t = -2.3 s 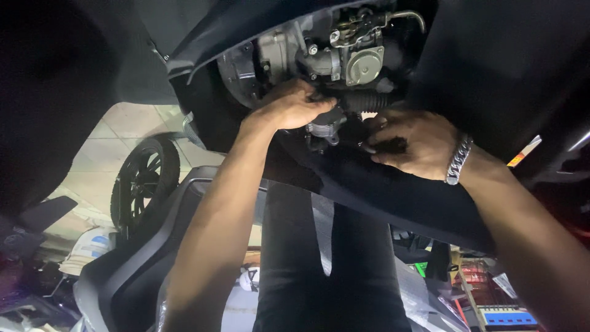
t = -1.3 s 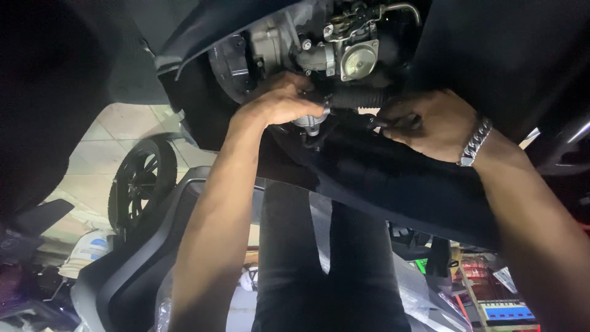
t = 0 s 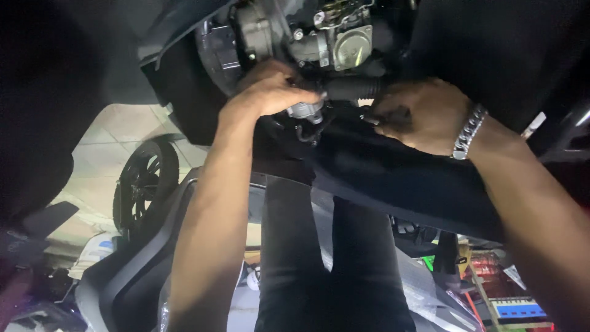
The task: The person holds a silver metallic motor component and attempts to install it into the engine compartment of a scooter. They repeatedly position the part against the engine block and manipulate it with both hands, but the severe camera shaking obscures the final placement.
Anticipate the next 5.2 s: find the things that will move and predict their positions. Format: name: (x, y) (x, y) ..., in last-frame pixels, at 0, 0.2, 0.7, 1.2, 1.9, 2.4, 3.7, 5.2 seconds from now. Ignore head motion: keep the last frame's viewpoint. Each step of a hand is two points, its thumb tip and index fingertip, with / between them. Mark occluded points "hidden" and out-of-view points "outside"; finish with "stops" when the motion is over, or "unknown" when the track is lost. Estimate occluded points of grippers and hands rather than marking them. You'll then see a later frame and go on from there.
silver round fuel pump: (305, 106) (307, 107) (312, 110) (305, 111) (304, 109) (304, 111) (289, 110) (303, 111)
left hand: (322, 99)/(299, 89) (328, 98)/(299, 86) (334, 100)/(305, 80) (320, 106)/(300, 95) (322, 97)/(296, 83) (322, 100)/(308, 98) (307, 106)/(288, 96) (325, 103)/(308, 78)
right hand: (379, 131)/(374, 119) (377, 130)/(372, 118) (373, 128)/(370, 118) (375, 129)/(372, 118) (373, 129)/(369, 118) (371, 129)/(372, 117) (367, 132)/(361, 119) (366, 131)/(362, 118)

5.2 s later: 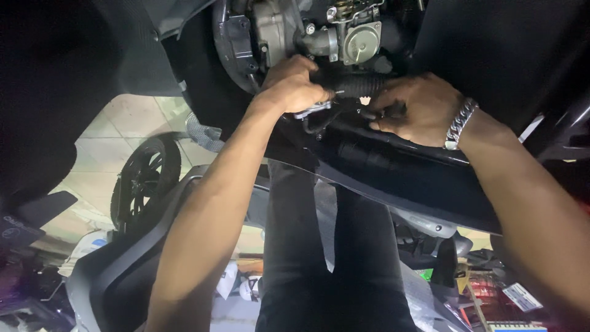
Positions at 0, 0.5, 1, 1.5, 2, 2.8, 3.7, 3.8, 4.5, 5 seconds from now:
silver round fuel pump: (313, 105) (314, 98) (309, 91) (308, 91) (308, 106) (309, 104) (317, 89) (315, 87) (316, 90) (314, 92)
left hand: (334, 98)/(319, 75) (331, 90)/(318, 90) (328, 81)/(313, 85) (328, 81)/(313, 83) (323, 105)/(310, 65) (331, 100)/(313, 70) (295, 93)/(291, 103) (288, 101)/(289, 105) (218, 76)/(222, 76) (216, 73)/(219, 73)
right hand: (373, 126)/(370, 114) (374, 126)/(371, 117) (375, 126)/(370, 116) (375, 127)/(373, 117) (379, 142)/(376, 126) (385, 149)/(381, 133) (316, 85)/(329, 67) (319, 90)/(329, 66) (316, 95)/(315, 71) (317, 98)/(317, 70)

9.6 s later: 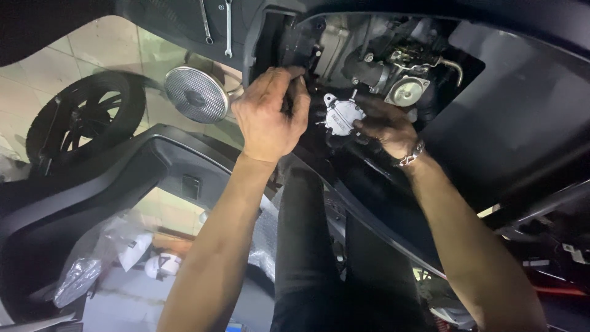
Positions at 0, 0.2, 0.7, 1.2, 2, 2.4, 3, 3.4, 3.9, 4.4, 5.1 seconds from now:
silver round fuel pump: (343, 117) (343, 117) (341, 118) (339, 115) (351, 131) (350, 137) (370, 135) (343, 114) (350, 125) (342, 125) (340, 116)
left hand: (298, 76)/(303, 77) (299, 77)/(301, 78) (299, 96)/(298, 102) (313, 119)/(310, 109) (325, 106)/(320, 117) (323, 106)/(316, 114) (314, 113)/(309, 105) (317, 109)/(315, 107) (327, 99)/(320, 100) (314, 108)/(315, 106) (305, 118)/(305, 112)
right hand: (342, 122)/(351, 96) (345, 122)/(352, 97) (333, 116)/(347, 103) (325, 123)/(342, 104) (343, 131)/(347, 124) (348, 145)/(361, 135) (375, 141)/(385, 103) (344, 109)/(347, 83) (346, 121)/(353, 105) (341, 106)/(352, 105) (347, 112)/(349, 120)

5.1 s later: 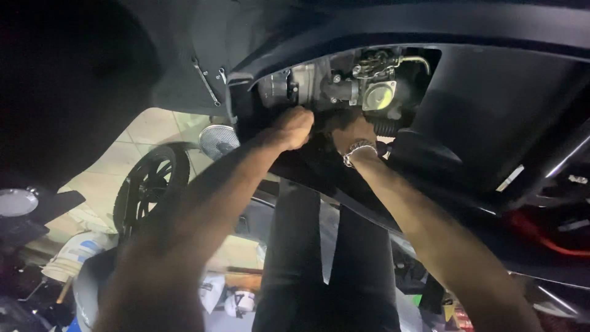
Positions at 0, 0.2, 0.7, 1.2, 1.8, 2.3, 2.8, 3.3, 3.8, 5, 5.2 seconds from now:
silver round fuel pump: (336, 127) (332, 126) (329, 127) (327, 128) (332, 131) (336, 133) (336, 129) (347, 134) (338, 133) stops
left hand: (306, 138)/(305, 133) (307, 135)/(306, 128) (309, 144)/(306, 136) (304, 139)/(301, 134) (330, 134)/(324, 118) (309, 125)/(307, 121) (309, 135)/(307, 134) (319, 137)/(319, 139) (317, 133)/(318, 131) (313, 126)/(316, 133) (314, 127)/(315, 133)
right hand: (340, 122)/(346, 128) (339, 124)/(344, 129) (325, 128)/(339, 115) (328, 130)/(336, 122) (338, 124)/(342, 125) (334, 120)/(342, 118) (346, 124)/(347, 125) (354, 123)/(357, 126) (346, 135)/(349, 127) (320, 134)/(340, 139) (322, 148)/(340, 121)

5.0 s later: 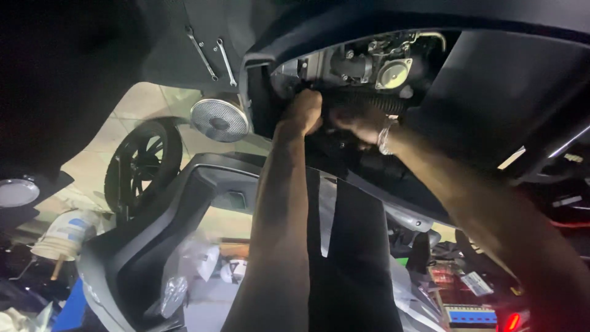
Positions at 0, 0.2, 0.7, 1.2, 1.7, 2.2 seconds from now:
silver round fuel pump: (342, 117) (340, 113) (341, 105) (347, 111) (350, 103) (347, 110)
left hand: (316, 104)/(318, 111) (315, 104)/(316, 110) (317, 109)/(313, 110) (324, 100)/(328, 101) (331, 95)/(335, 101) (320, 111)/(313, 105)
right hand: (327, 114)/(346, 119) (328, 128)/(346, 99) (338, 101)/(347, 114) (346, 115)/(344, 109) (341, 117)/(355, 85) (339, 112)/(351, 109)

